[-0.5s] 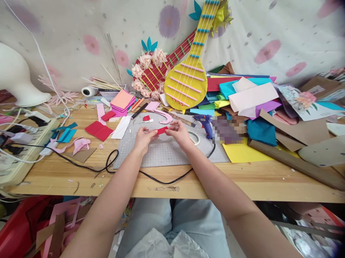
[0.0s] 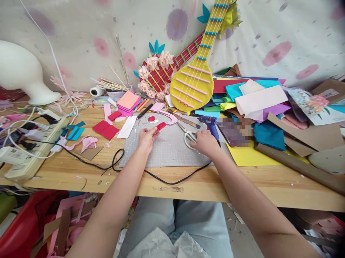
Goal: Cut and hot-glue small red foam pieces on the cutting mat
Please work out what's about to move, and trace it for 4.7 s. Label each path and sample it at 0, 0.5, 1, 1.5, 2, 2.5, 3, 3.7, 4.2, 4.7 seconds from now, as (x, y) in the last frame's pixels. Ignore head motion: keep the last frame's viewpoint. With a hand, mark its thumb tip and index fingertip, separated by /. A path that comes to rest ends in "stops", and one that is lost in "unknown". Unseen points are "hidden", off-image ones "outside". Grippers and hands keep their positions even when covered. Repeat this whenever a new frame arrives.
small red foam strip: (161, 126) (156, 123) (158, 124) (158, 124) (158, 129) (160, 133) (163, 135) stops
white-handled scissors: (188, 135) (182, 135) (174, 138) (171, 139) (173, 138) (185, 142) stops
blue hot glue gun: (211, 125) (211, 125) (211, 125) (211, 125) (211, 125) (210, 123) (211, 117) (183, 131) stops
left hand: (156, 128)/(147, 129) (152, 127)/(151, 127) (155, 128)/(152, 127) (155, 129)/(151, 127) (155, 129)/(150, 128) (160, 130)/(150, 129) (163, 134)/(154, 131) stops
right hand: (192, 141)/(196, 136) (182, 142)/(186, 136) (169, 143)/(178, 143) (166, 141)/(176, 143) (170, 139)/(179, 142) (198, 135)/(204, 138) (204, 119)/(205, 124) (179, 135)/(182, 138) (180, 135)/(180, 136) (180, 135)/(183, 139)

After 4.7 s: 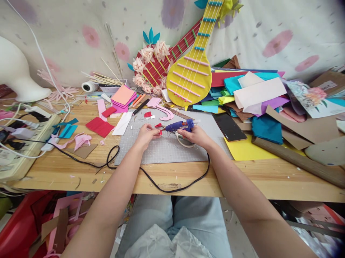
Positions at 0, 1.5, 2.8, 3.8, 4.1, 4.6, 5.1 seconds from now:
small red foam strip: (161, 133) (160, 133) (160, 131) (155, 128) (156, 127) (157, 126) (161, 128)
blue hot glue gun: (181, 126) (181, 126) (185, 126) (208, 116) (207, 118) stops
left hand: (161, 130)/(151, 127) (161, 130)/(151, 126) (160, 129)/(151, 126) (156, 125)/(146, 125) stops
right hand: (178, 130)/(181, 135) (177, 131)/(179, 132) (182, 131)/(187, 135) (202, 118)/(205, 122) (210, 114)/(222, 109) (159, 128)/(159, 128) (160, 131)/(162, 131)

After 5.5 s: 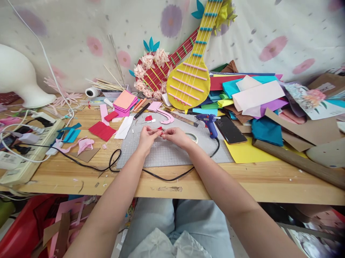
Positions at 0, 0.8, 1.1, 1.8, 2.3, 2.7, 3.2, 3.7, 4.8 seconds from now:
small red foam strip: (162, 133) (162, 132) (160, 134) (160, 134) (160, 134) (161, 132) (155, 131) stops
white-handled scissors: (191, 138) (191, 138) (191, 138) (191, 138) (191, 138) (191, 138) (180, 137) (181, 129) (176, 139)
left hand: (162, 131)/(151, 129) (162, 128)/(153, 127) (162, 130)/(149, 128) (161, 128)/(150, 128) (162, 131)/(150, 128) (161, 130)/(160, 129) (154, 129)/(155, 129) stops
right hand: (161, 136)/(161, 137) (160, 135)/(161, 140) (159, 137)/(160, 140) (158, 137)/(159, 141) (158, 137)/(160, 141) (159, 134)/(161, 140) (182, 137)/(186, 135) (181, 136)/(185, 130) (173, 142)/(181, 140)

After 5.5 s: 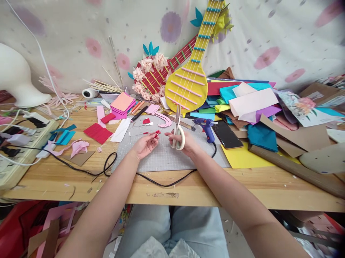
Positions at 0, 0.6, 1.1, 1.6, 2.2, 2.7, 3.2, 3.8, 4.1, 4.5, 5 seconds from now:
white-handled scissors: (178, 131) (173, 128) (172, 141) stops
left hand: (155, 136)/(156, 134) (156, 136)/(157, 134) (151, 132)/(152, 131) (150, 133)/(150, 129) (151, 133)/(151, 130) (151, 133)/(151, 131) stops
right hand: (167, 136)/(173, 133) (163, 131)/(171, 129) (170, 145)/(176, 143) (169, 148)/(176, 146) (169, 148)/(177, 145) stops

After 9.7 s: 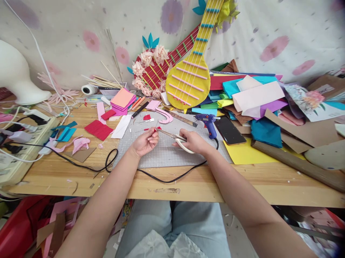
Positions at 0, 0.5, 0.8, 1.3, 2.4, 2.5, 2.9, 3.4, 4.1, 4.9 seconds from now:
small red foam strip: (156, 129) (156, 130) (156, 130) (155, 131) (153, 130) (154, 130) (155, 131) (163, 130) stops
white-handled scissors: (177, 138) (178, 138) (178, 139) (178, 139) (181, 130) (182, 130) (187, 132) stops
left hand: (154, 129)/(154, 131) (154, 129)/(156, 131) (154, 129)/(155, 133) (154, 129)/(155, 132) (158, 130)/(155, 131) (158, 130)/(155, 132) (162, 132)/(159, 133) (162, 127)/(163, 129) (162, 131)/(160, 135) (166, 133)/(164, 134)
right hand: (174, 144)/(183, 140) (174, 145)/(184, 140) (174, 145)/(183, 140) (174, 145)/(183, 140) (184, 132)/(186, 129) (185, 132)/(187, 129) (173, 136)/(170, 132) (169, 141)/(168, 142) stops

